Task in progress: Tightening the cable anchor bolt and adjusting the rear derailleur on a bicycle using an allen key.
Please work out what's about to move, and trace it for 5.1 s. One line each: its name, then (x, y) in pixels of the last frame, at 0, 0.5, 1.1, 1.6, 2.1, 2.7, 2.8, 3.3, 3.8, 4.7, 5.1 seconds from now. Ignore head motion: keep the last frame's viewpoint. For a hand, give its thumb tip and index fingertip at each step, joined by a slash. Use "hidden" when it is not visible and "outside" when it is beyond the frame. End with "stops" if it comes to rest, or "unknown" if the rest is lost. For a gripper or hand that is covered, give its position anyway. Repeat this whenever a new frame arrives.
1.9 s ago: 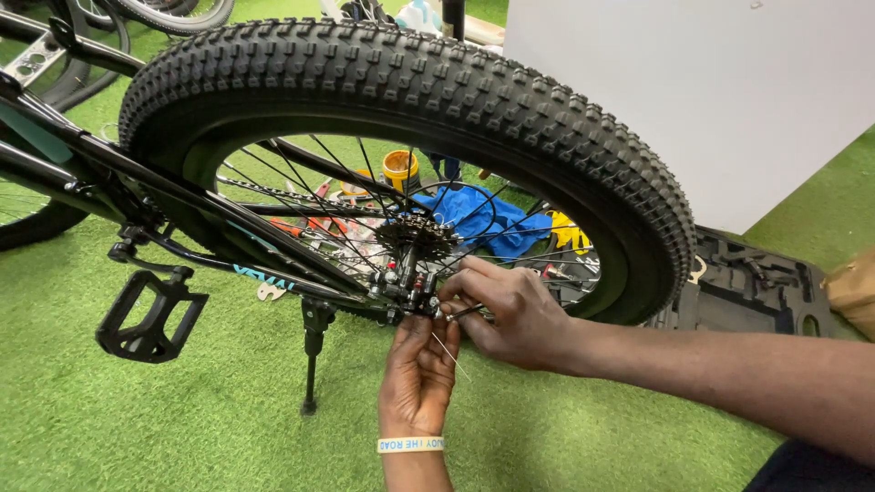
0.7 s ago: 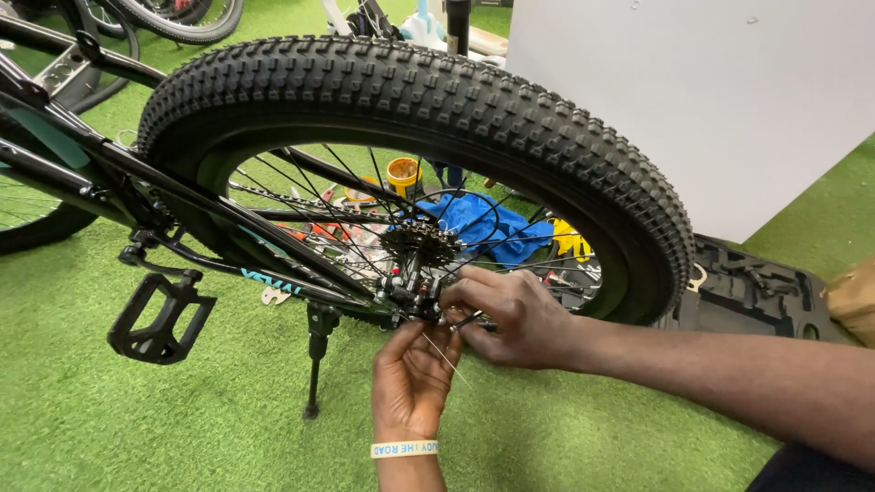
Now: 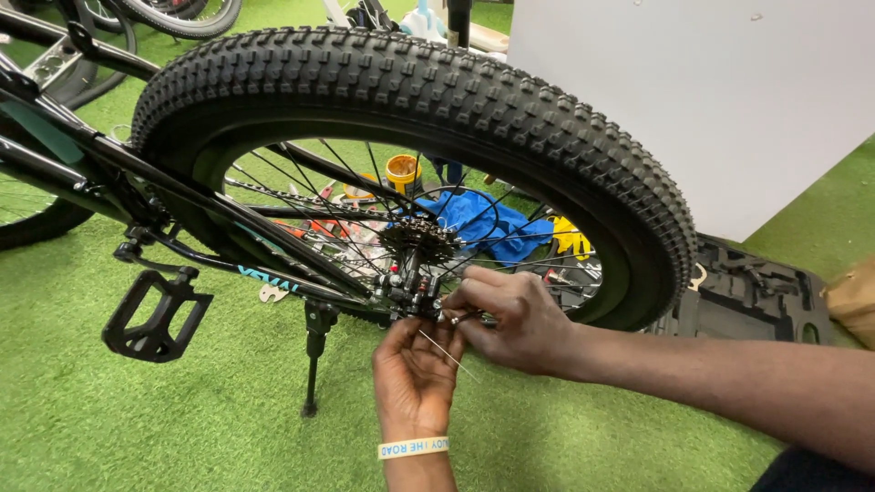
allen key: (468, 316) (470, 315) hidden hidden hidden hidden hidden hidden hidden (421, 304) (436, 285)
right hand: (460, 310)/(456, 309) (457, 316)/(454, 307) (489, 360)/(480, 352) (462, 372)/(457, 359) (455, 362)/(463, 368) (463, 403)/(452, 377) (459, 396)/(452, 377) (453, 376)/(454, 382) (454, 359)/(455, 368) (433, 320)/(427, 313) (420, 288)/(430, 290)

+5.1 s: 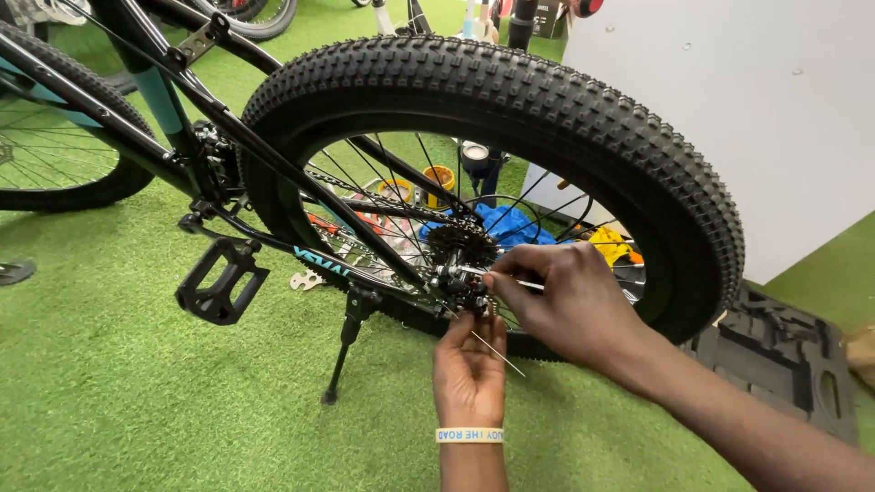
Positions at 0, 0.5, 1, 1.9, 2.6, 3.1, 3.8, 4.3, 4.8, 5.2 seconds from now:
allen key: (500, 277) (502, 273) (476, 271) (468, 276) (462, 279) (464, 279) (460, 280) (468, 284) (506, 283) (521, 298)
right hand: (487, 278)/(493, 282) (487, 277)/(495, 286) (481, 268)/(483, 287) (475, 283)/(496, 288) (475, 281)/(494, 285) (475, 288)/(494, 270) (487, 274)/(505, 280) (471, 276)/(503, 273) (491, 298)/(486, 280) (510, 312)/(500, 308)

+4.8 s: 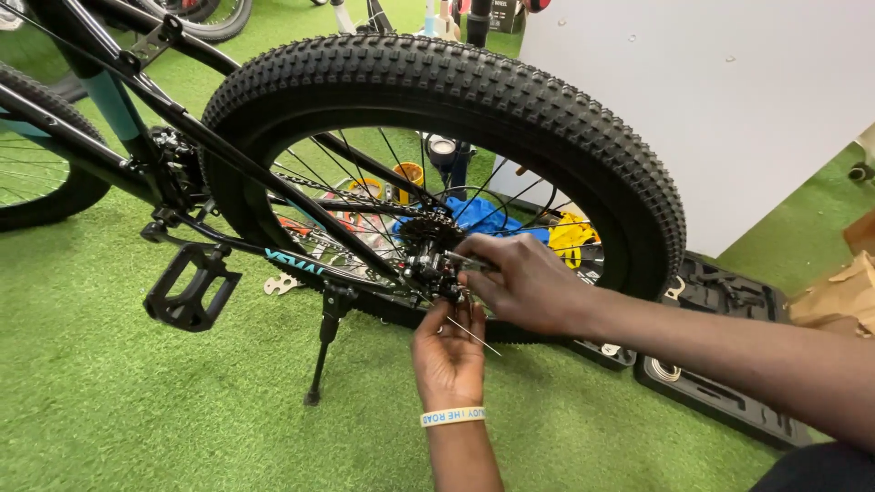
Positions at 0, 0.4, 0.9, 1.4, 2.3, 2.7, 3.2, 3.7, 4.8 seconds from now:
allen key: (469, 261) (484, 276) (486, 278) (486, 279) (493, 279) (505, 380) (515, 466) stops
small metal washer: hidden hidden hidden hidden (473, 409) (473, 409) (491, 368) (512, 320) hidden
right hand: (460, 281)/(454, 264) (479, 293)/(469, 290) (467, 296)/(466, 286) (465, 296)/(461, 285) (468, 294)/(463, 276) (488, 398)/(496, 411) (478, 417)/(476, 422) (512, 326)/(508, 319) (469, 285)/(463, 307)

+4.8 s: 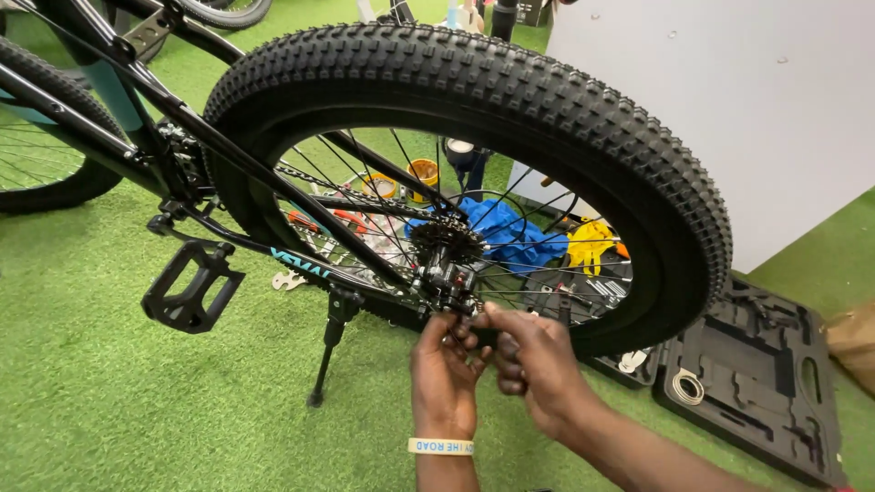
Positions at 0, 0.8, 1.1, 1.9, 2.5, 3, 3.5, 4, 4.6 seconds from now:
left hand: (452, 313)/(459, 321) (452, 318)/(448, 317) (418, 343)/(433, 317) (421, 343)/(435, 322) (411, 361)/(408, 348) (383, 341)/(374, 328) (440, 335)/(429, 325) (444, 318)/(433, 313) (451, 315)/(442, 311)
right hand: (490, 307)/(482, 330) (473, 309)/(492, 325) (471, 306)/(508, 328) (472, 302)/(498, 323) (466, 302)/(450, 316) (464, 305)/(455, 316) (467, 306)/(477, 326) stops

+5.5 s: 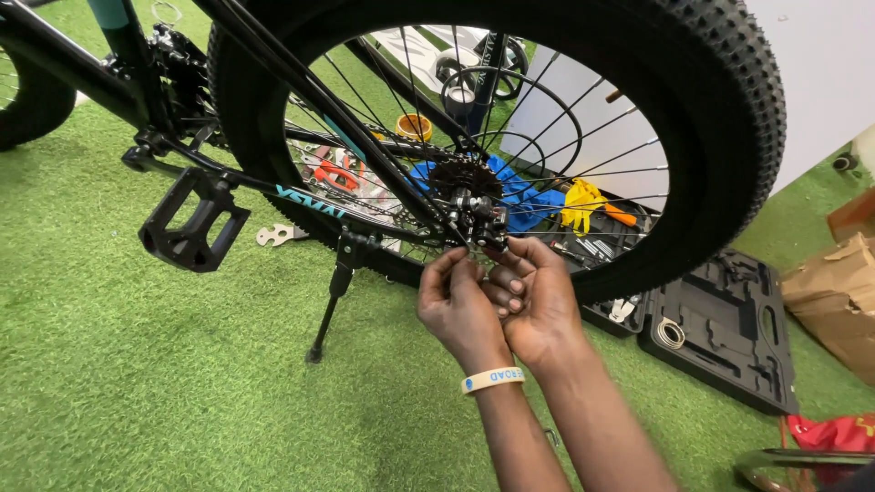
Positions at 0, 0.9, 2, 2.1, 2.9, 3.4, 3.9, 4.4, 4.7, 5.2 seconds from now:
left hand: (471, 264)/(465, 251) (475, 256)/(466, 249) (489, 261)/(480, 252) (490, 256)/(481, 249) (492, 254)/(489, 251) (485, 256)/(487, 250) (477, 259)/(480, 253) (482, 255)/(481, 250) (487, 260)/(482, 253) (512, 266)/(488, 250)
right hand: (505, 239)/(500, 256) (505, 243)/(519, 262) (506, 243)/(516, 254) (506, 241)/(519, 254) (579, 291)/(581, 275) (581, 266)/(582, 256) (546, 289)/(550, 270) (552, 283)/(562, 259) (566, 264)/(575, 257) (564, 264)/(581, 252)

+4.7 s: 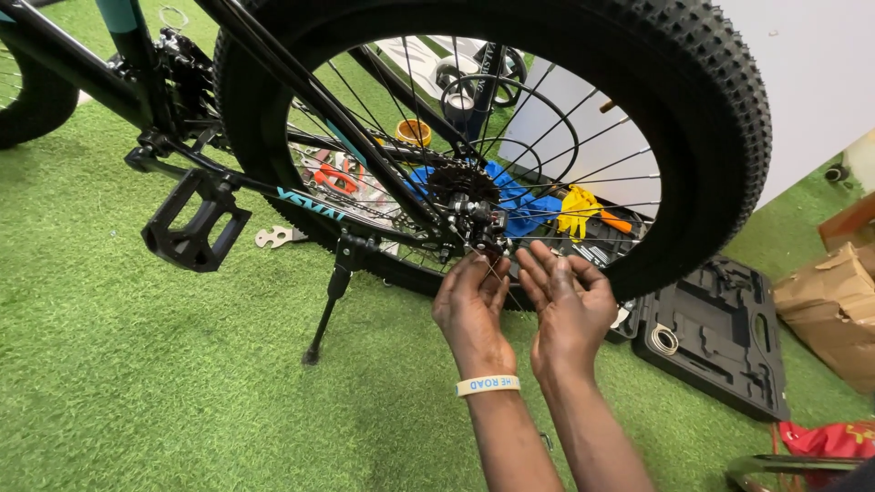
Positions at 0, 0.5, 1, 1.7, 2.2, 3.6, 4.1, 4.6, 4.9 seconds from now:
left hand: (485, 260)/(480, 253) (509, 266)/(486, 250) (511, 265)/(483, 251) (508, 272)/(481, 254) (513, 269)/(483, 252) (482, 258)/(484, 251) stops
right hand: (562, 264)/(571, 258) (561, 265)/(577, 253) (559, 240)/(566, 244) (509, 245)/(540, 235) (515, 250)/(521, 264) (488, 264)/(512, 259) (498, 266)/(503, 237) (494, 264)/(503, 230) (491, 263)/(505, 231)

